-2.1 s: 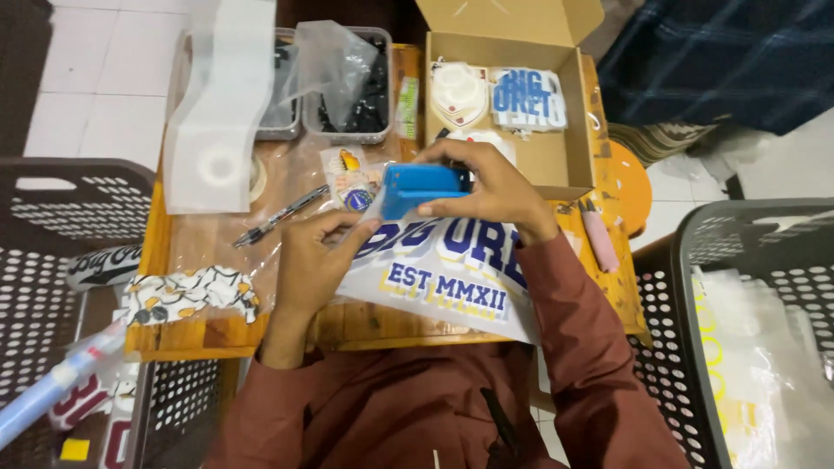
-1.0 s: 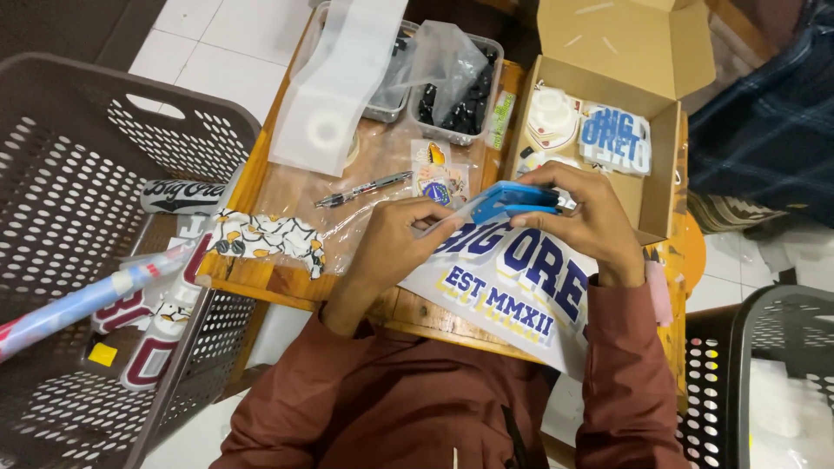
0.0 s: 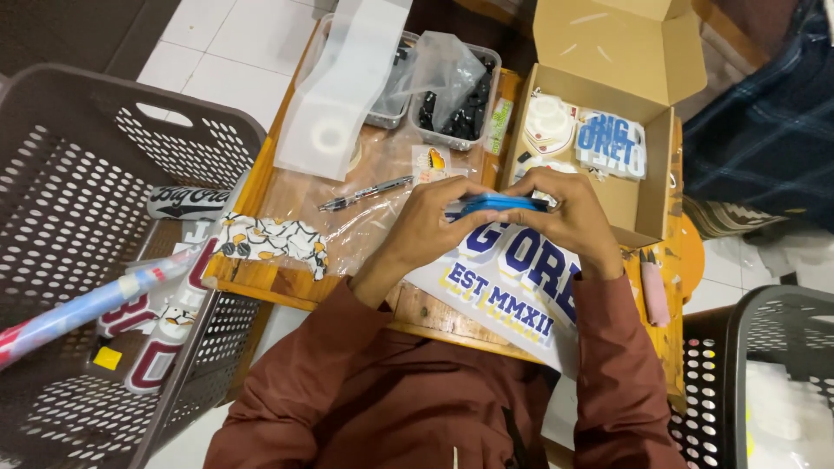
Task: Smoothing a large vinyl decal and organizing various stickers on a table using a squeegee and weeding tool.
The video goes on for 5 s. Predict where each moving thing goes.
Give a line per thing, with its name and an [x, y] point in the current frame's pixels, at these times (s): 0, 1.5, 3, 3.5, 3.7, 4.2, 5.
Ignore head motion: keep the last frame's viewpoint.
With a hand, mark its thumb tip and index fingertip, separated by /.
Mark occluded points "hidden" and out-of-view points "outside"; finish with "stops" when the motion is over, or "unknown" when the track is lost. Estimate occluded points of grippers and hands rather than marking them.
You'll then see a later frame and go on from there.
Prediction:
blue hole punch: [502, 205] [528, 235] [602, 202] [715, 213] [690, 214] [679, 210] [680, 215]
left hand: [501, 217]/[502, 195] [479, 237]/[487, 234] [453, 227]/[452, 227] [437, 217]/[432, 220] [430, 222]/[424, 222] [423, 225]/[421, 222] [427, 251]/[405, 200]
right hand: [500, 219]/[504, 198] [533, 255]/[530, 207] [605, 212]/[633, 166] [725, 202]/[737, 202] [709, 205]/[709, 209] [693, 201]/[700, 205] [448, 211]/[440, 185]

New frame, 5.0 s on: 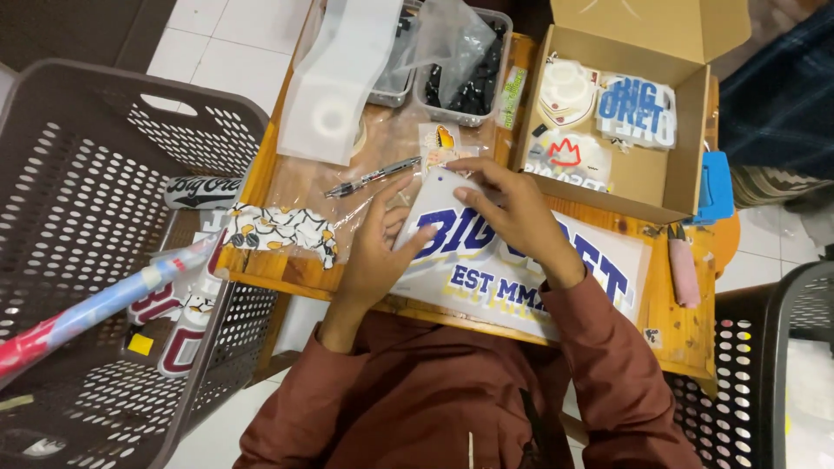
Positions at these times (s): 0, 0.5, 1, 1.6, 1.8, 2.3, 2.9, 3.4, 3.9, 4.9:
left hand: [434, 236]/[410, 183] [432, 290]/[409, 209] [422, 262]/[413, 205] [440, 190]/[443, 192] [437, 192]/[440, 196] [429, 188]/[440, 191] [430, 188]/[440, 196] [427, 190]/[441, 200] [431, 194]/[434, 173] [436, 197]/[435, 175]
right hand: [456, 193]/[447, 166] [460, 183]/[449, 163] [456, 193]/[448, 166] [471, 203]/[468, 169] [482, 203]/[479, 175] [501, 203]/[497, 185] [481, 201]/[477, 185] [471, 189]/[471, 193] stops

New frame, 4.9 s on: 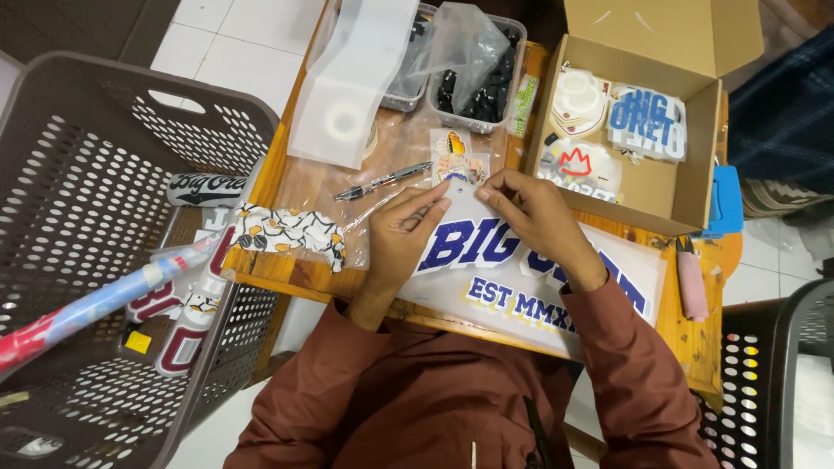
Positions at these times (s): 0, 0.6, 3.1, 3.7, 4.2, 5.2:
duck-patterned strip: [289, 233] [289, 233] [289, 233] [289, 233] [301, 220] [372, 250]
left hand: [447, 204]/[447, 182] [442, 201]/[440, 181] [420, 208]/[422, 184] [394, 224]/[399, 204] [364, 231]/[364, 229] [493, 259]/[481, 264]
right hand: [480, 194]/[482, 201] [485, 203]/[484, 193] [476, 266]/[468, 229] [476, 269]/[473, 256] [438, 296]/[437, 271] [504, 266]/[520, 218]

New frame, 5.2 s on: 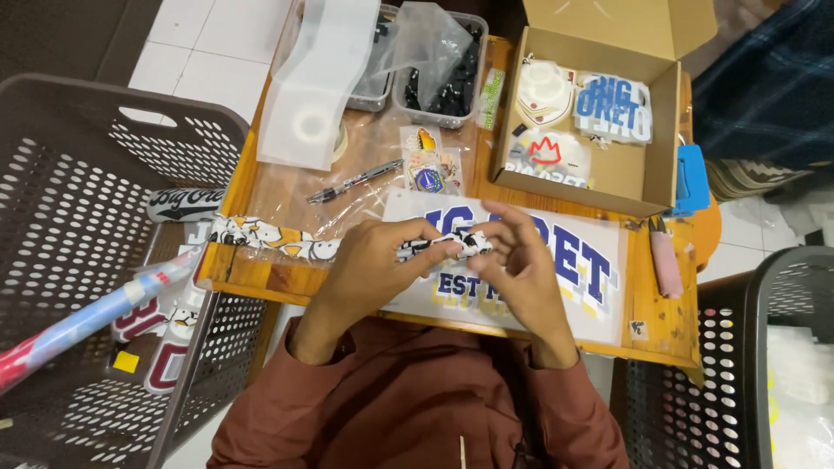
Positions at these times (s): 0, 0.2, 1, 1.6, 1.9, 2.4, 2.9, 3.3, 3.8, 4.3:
duck-patterned strip: [336, 248] [337, 252] [336, 256] [341, 262] [362, 264] [341, 267] [349, 259] [357, 257] stops
pink thread snips: [665, 258] [665, 258] [665, 258] [665, 258] [665, 258] [660, 251] [620, 288] [559, 284] [562, 277] [569, 279]
left hand: [455, 247]/[446, 254] [457, 256]/[443, 254] [453, 259]/[453, 256] [457, 263]/[487, 246] [482, 280]/[472, 290] [465, 252]/[469, 276] [485, 266]/[486, 262] [504, 284]/[507, 267] [500, 269]/[497, 265] [481, 238]/[477, 234]
right hand: [472, 255]/[485, 207] [474, 254]/[473, 236] [474, 260]/[469, 248] [487, 268]/[481, 265] [507, 280]/[503, 282] [647, 259]/[669, 245] [574, 291]/[598, 271] [510, 279]/[516, 269] [518, 277]/[526, 247] [519, 272]/[530, 281]

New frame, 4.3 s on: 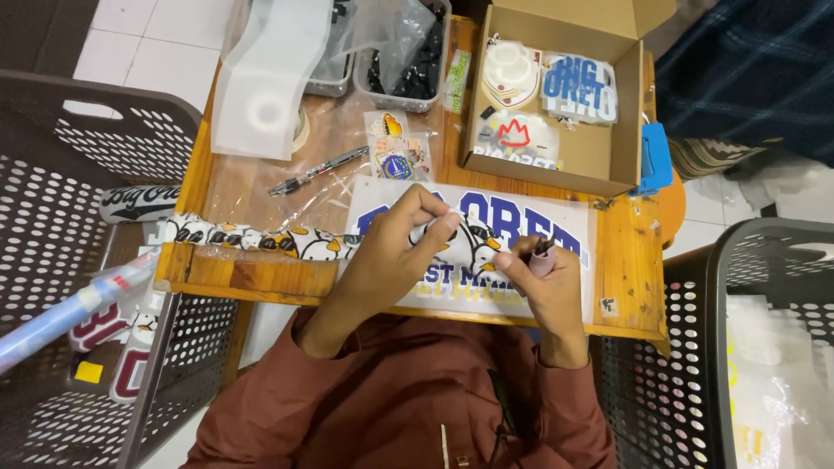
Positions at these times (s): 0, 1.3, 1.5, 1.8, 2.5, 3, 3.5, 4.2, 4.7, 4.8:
pink thread snips: [542, 259] [525, 254] [518, 254] [536, 248] [539, 255] [548, 247] [525, 243] [519, 250] [528, 243] [526, 243]
left hand: [452, 221]/[448, 219] [467, 250]/[458, 257] [479, 256]/[469, 242] [459, 259]/[460, 241] [461, 239]/[461, 217] [480, 261]/[476, 263] [457, 231]/[462, 255] [464, 238]/[459, 240] [462, 240]/[463, 223] [464, 241]/[463, 225]
right hand: [493, 255]/[504, 264] [500, 245]/[487, 221] [486, 248]/[481, 231] [497, 243]/[501, 250] [486, 265]/[508, 242] [494, 253]/[508, 223] [482, 246]/[488, 224] [480, 246]/[487, 250] [497, 236]/[489, 236] [492, 239]/[488, 234]

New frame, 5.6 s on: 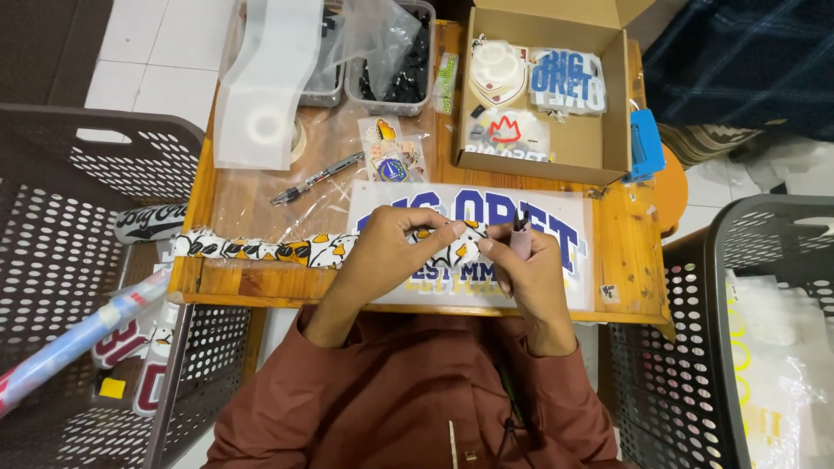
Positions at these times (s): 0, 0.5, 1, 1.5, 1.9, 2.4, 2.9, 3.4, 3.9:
pink thread snips: [520, 240] [518, 240] [520, 241] [530, 241] [532, 240] [535, 242] [523, 257] [535, 246] [532, 259]
left hand: [455, 228]/[459, 234] [463, 224]/[462, 242] [463, 227]/[461, 206] [469, 241]/[481, 244] [483, 245]/[495, 225] [484, 255]/[502, 228] [484, 235]/[501, 205] [485, 245]/[504, 212] [488, 245]/[506, 211]
right hand: [483, 243]/[485, 235] [478, 248]/[487, 241] [478, 252]/[486, 245] [489, 243]/[495, 238] [494, 245]/[498, 242] [497, 242]/[501, 239] [521, 258]/[495, 252] [502, 241]/[504, 249] [534, 254]/[501, 263]

